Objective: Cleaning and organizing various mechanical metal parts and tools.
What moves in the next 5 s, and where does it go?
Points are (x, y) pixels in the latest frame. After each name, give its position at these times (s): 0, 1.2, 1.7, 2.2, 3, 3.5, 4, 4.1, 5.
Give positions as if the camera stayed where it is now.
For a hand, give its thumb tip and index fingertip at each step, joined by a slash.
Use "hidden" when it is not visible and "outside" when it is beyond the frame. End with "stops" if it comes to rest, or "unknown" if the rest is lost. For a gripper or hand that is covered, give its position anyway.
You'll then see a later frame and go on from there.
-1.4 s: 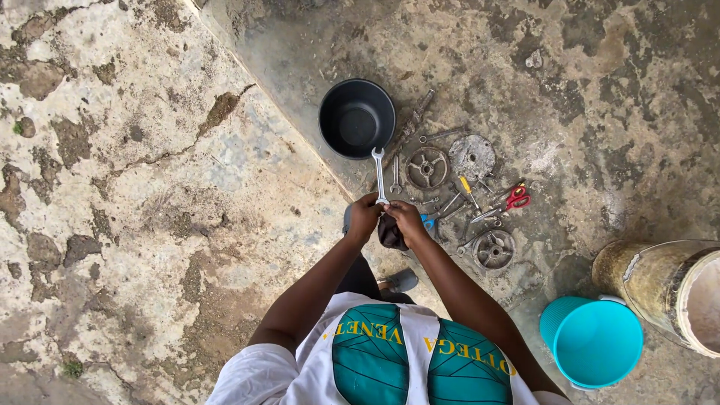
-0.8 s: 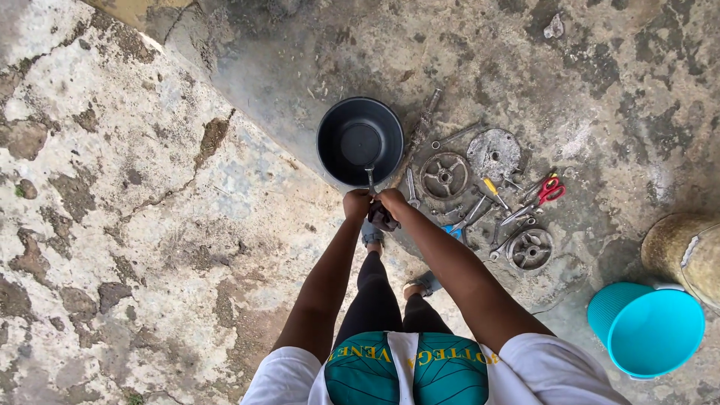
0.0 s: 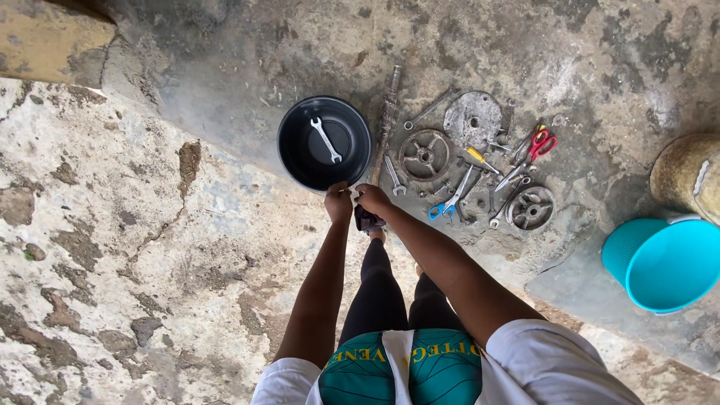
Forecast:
dark brown cloth: (367, 217) (463, 238) (481, 223) (478, 214) (489, 235) (565, 265) (656, 383) outside outside
small dark wrench: (492, 200) (492, 200) (492, 200) (495, 187) (501, 164) (540, 237) (606, 319) (610, 332) (664, 391)
left hand: (347, 190)/(347, 183) (471, 213)/(473, 209) (486, 200)/(487, 198) (485, 176)/(485, 174) (504, 171)/(506, 168) (546, 239)/(557, 229) (596, 330)/(612, 326) (610, 342)/(626, 333) outside/(680, 394)
right hand: (355, 200)/(356, 188) (468, 215)/(466, 211) (488, 204)/(487, 203) (484, 195)/(481, 196) (496, 216)/(493, 215) (576, 256)/(582, 252) (664, 372)/(688, 379) (695, 398)/outside outside

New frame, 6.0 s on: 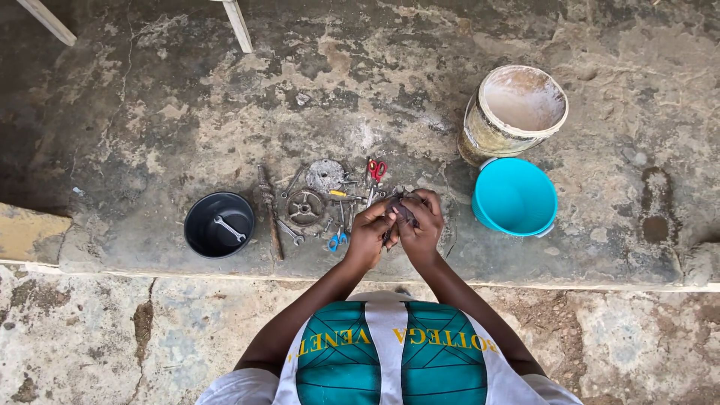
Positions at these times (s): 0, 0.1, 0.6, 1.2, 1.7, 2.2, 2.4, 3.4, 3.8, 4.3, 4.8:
dark brown cloth: (403, 213) (402, 211) (417, 207) (414, 204) (428, 196) (412, 215) (414, 208) (405, 218) (405, 228) (402, 236) (424, 213)
small dark wrench: (391, 216) (390, 215) (404, 206) (399, 205) (393, 214) (399, 208) (407, 203) (400, 200) (393, 212) (372, 212) (408, 213)
left hand: (394, 215)/(402, 203) (392, 214)/(400, 206) (400, 212)/(407, 198) (398, 211)/(406, 198) (394, 211)/(398, 197) (397, 214)/(398, 215) (395, 215)/(397, 220) (394, 215)/(392, 214) (389, 212)/(388, 206) (364, 186)/(365, 190) (394, 226)/(400, 221)
right hand: (398, 208)/(403, 200) (399, 206)/(405, 196) (408, 210)/(411, 197) (404, 210)/(403, 199) (427, 190)/(426, 178) (416, 195)/(413, 189) (425, 186)/(423, 179) (400, 205)/(400, 203) (395, 219)/(394, 212) (391, 233)/(392, 223) (437, 197)/(435, 193)

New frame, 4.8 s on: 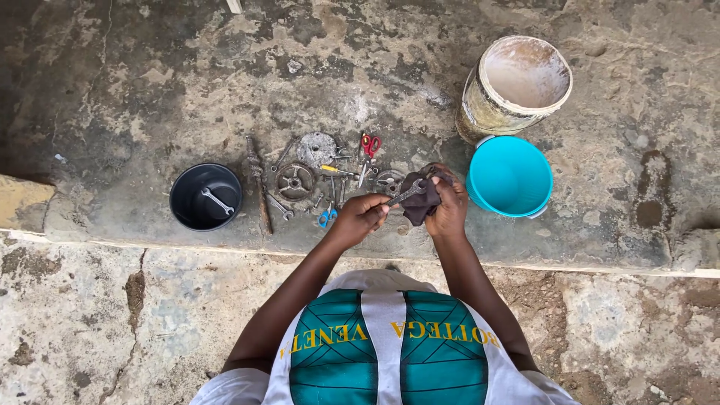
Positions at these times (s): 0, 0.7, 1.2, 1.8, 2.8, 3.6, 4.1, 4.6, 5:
dark brown cloth: (420, 198) (408, 203) (414, 200) (390, 223) (286, 234) (259, 221) (269, 234) (290, 235) (332, 234)
small dark wrench: (403, 197) (400, 193) (404, 205) (386, 200) (261, 214) (240, 209) hidden hidden hidden
left hand: (388, 209)/(394, 205) (395, 208)/(396, 206) (399, 213)/(400, 216) (369, 204)/(371, 212) (257, 220)/(263, 227) (238, 212)/(244, 217) (249, 222)/(255, 227) (278, 222)/(283, 227) (321, 216)/(324, 221)
right hand: (434, 182)/(432, 177) (411, 186)/(413, 186) (417, 186)/(421, 181) (379, 211)/(384, 207) (269, 223)/(271, 225) (244, 211)/(246, 213) (254, 222)/(256, 225) (281, 218)/(282, 222) (327, 215)/(326, 218)

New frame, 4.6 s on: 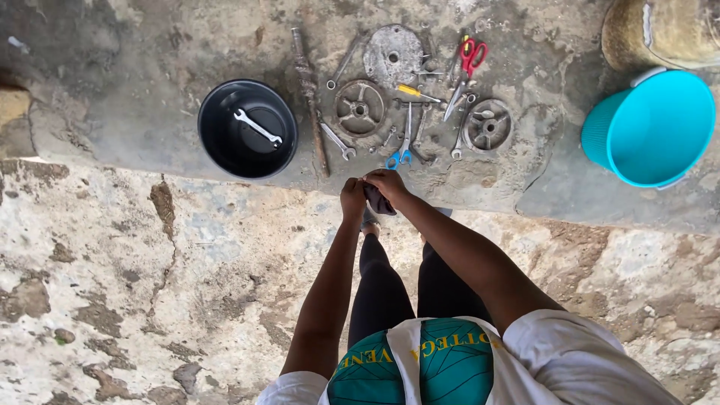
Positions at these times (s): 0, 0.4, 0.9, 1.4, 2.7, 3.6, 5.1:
dark brown cloth: (378, 199) (433, 209) (488, 200) (480, 200) (449, 170) (452, 88) (544, 188)
small round metal part: hidden hidden hidden hidden hidden (448, 63) (502, 152)
left hand: (360, 177)/(365, 183) (421, 183)/(423, 188) (481, 174)/(478, 180) (474, 168)/(470, 173) (440, 145)/(438, 150) (444, 64)/(446, 53) (497, 144)/(503, 139)
right hand: (366, 176)/(364, 178) (428, 183)/(425, 184) (489, 174)/(484, 174) (482, 169)/(477, 167) (448, 143)/(444, 143) (454, 65)/(460, 54) (550, 170)/(555, 158)

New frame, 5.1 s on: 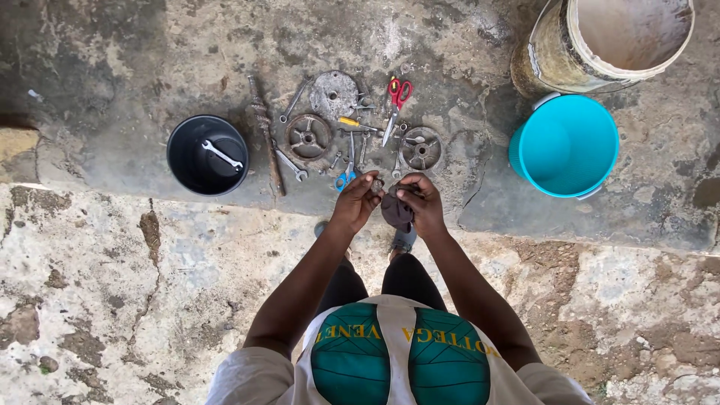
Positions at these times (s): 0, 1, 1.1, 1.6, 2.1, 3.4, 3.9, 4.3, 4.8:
dark brown cloth: (397, 209) (424, 250) (411, 258) (425, 254) (409, 261) (415, 256) (436, 249) (431, 244) (442, 236)
small round metal part: (376, 186) (396, 207) (401, 221) (397, 211) (402, 226) (404, 218) (418, 213) (425, 223) (433, 233)
left hand: (368, 179)/(376, 175) (385, 206)/(389, 196) (388, 205)/(393, 195) (386, 208)/(390, 198) (393, 212)/(396, 203) (404, 216)/(401, 194) (420, 243)/(414, 208) (423, 241)/(425, 228) (423, 240)/(431, 223)
right hand: (398, 195)/(401, 185) (422, 236)/(424, 232) (411, 242)/(412, 238) (423, 241)/(424, 237) (406, 249)/(405, 247) (421, 247)/(422, 236) (446, 234)/(450, 226) (424, 233)/(429, 225) (453, 206)/(457, 209)

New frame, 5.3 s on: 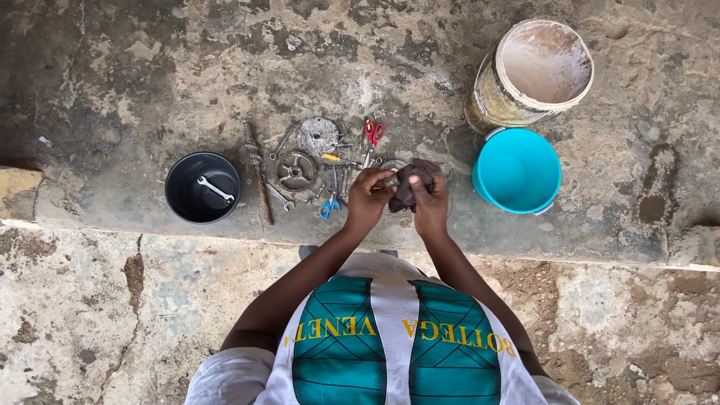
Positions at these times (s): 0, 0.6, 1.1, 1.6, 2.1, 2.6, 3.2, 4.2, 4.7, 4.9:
dark brown cloth: (409, 187) (417, 199) (392, 200) (388, 206) (394, 194) (383, 202) (401, 194) (400, 196) (392, 198) (415, 200)
small round metal part: (395, 182) (400, 194) (393, 188) (386, 183) (380, 179) (381, 189) (386, 182) (387, 180) (375, 190) (378, 186)
left hand: (394, 189)/(392, 173) (398, 199)/(395, 184) (379, 196)/(381, 191) (378, 191)/(378, 189) (370, 174)/(379, 165) (373, 185)/(383, 181) (375, 170)/(391, 174) (379, 175)/(387, 173) (369, 183)/(370, 184) (373, 179)/(376, 180)
right hand: (423, 174)/(426, 165) (420, 177)/(423, 176) (383, 200)/(385, 182) (385, 204)/(385, 197) (390, 193)/(400, 177) (381, 207)/(379, 201) (391, 189)/(399, 186) (395, 188)/(402, 184) (387, 200)/(394, 190) (407, 199)/(412, 192)

